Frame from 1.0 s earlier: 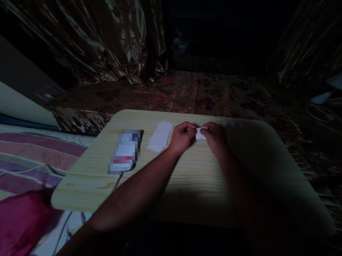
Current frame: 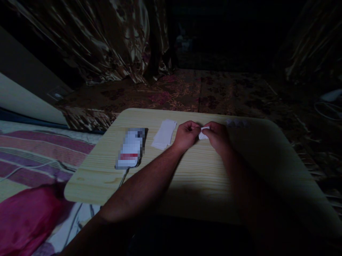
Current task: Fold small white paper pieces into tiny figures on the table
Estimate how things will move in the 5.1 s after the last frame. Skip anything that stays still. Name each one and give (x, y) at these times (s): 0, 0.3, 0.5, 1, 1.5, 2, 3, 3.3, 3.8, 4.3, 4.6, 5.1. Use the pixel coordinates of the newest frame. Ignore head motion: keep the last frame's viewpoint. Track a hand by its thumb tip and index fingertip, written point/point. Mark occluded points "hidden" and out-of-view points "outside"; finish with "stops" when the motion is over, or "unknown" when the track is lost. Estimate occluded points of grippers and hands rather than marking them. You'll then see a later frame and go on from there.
small folded white paper: (204, 133) (203, 132) (203, 131) (202, 130) (201, 126) (201, 128) (198, 124) stops

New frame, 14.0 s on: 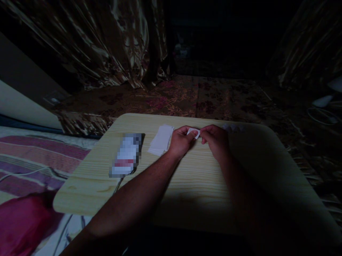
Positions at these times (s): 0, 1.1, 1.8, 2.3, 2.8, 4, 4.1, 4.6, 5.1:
small folded white paper: (193, 133) (194, 133) (194, 135) (195, 135) (195, 134) (194, 126) (195, 127) (197, 127) (199, 127)

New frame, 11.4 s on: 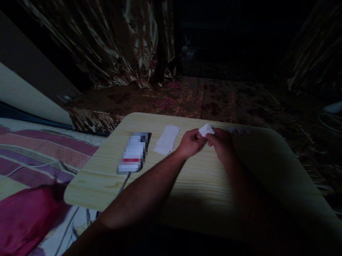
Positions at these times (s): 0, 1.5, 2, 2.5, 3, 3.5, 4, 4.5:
small folded white paper: (206, 130) (204, 130) (205, 129) (205, 130) (204, 134) (204, 133) (200, 135) (198, 132)
left hand: (208, 139)/(202, 140) (203, 132)/(200, 137) (205, 131)/(201, 138) (206, 132)/(201, 138) (205, 130)/(201, 132) (205, 133)/(202, 132) (204, 136)/(202, 130) (200, 134)/(198, 124)
right hand: (207, 135)/(207, 138) (205, 136)/(207, 140) (206, 135)/(208, 140) (207, 136)/(208, 139) (204, 139)/(205, 141) (205, 138)/(207, 142) (204, 135)/(206, 134) (202, 138)/(205, 131)

